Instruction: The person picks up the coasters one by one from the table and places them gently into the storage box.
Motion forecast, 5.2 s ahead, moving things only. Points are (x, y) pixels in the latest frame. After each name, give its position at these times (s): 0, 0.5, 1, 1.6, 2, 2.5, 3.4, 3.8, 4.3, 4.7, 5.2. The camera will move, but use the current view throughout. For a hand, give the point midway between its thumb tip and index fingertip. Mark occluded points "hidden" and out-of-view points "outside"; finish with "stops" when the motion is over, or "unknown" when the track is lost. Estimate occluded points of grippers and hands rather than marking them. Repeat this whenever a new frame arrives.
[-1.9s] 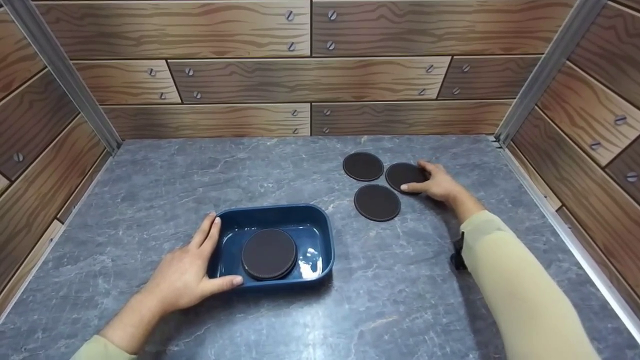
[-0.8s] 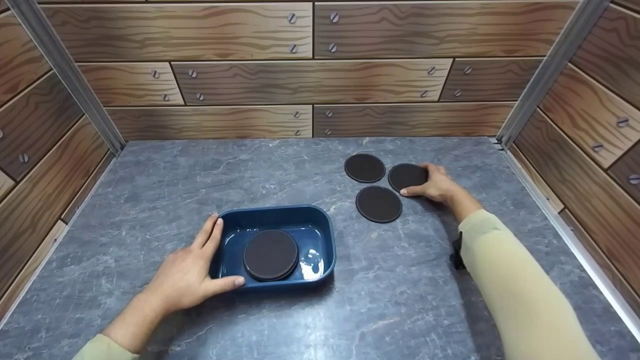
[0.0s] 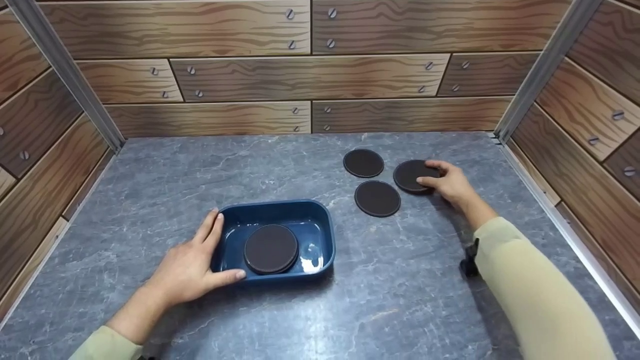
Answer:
round dark brown coaster: (416, 176) (419, 170) (397, 168) (359, 182) (329, 192) (301, 204) (274, 230) (273, 236) (272, 241) stops
right hand: (428, 176) (433, 170) (412, 168) (376, 180) (347, 191) (317, 201) (289, 226) (287, 232) (286, 237) (288, 238) (320, 192)

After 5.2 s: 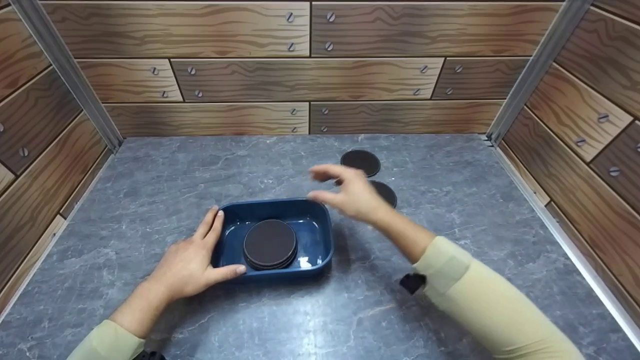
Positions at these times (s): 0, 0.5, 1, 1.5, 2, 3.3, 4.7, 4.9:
round dark brown coaster: (375, 197) (375, 197) (375, 197) (375, 197) (375, 197) (375, 197) (372, 186) (365, 181)
right hand: (319, 190) (373, 169) (387, 178) (389, 187) (387, 192) (384, 198) (386, 186) (379, 181)

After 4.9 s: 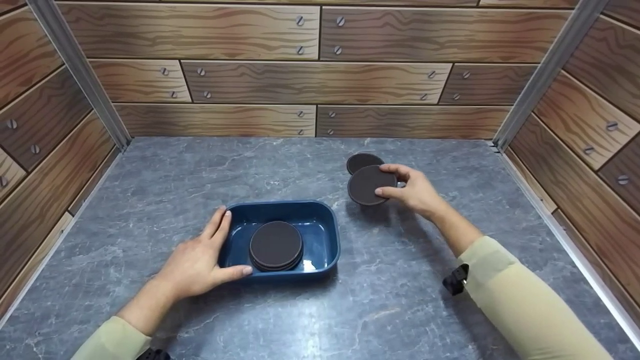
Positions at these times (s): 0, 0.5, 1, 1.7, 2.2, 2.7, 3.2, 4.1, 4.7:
round dark brown coaster: (372, 185) (341, 194) (315, 206) (289, 223) (282, 234) (276, 240) stops
right hand: (385, 185) (357, 192) (331, 205) (304, 220) (298, 230) (295, 232) (334, 174) (383, 157) (385, 167)

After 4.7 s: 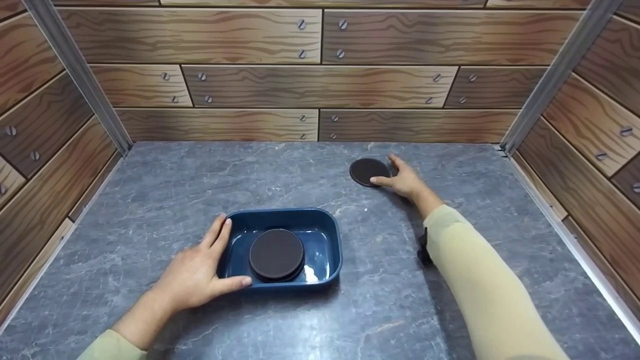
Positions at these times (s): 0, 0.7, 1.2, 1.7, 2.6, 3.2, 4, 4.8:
round dark brown coaster: (370, 172) (370, 173) (371, 179) (372, 191) (374, 204) (364, 196) (323, 214) (288, 237)
right hand: (389, 172) (383, 175) (382, 181) (382, 193) (384, 200) (378, 193) (338, 208) (303, 232)

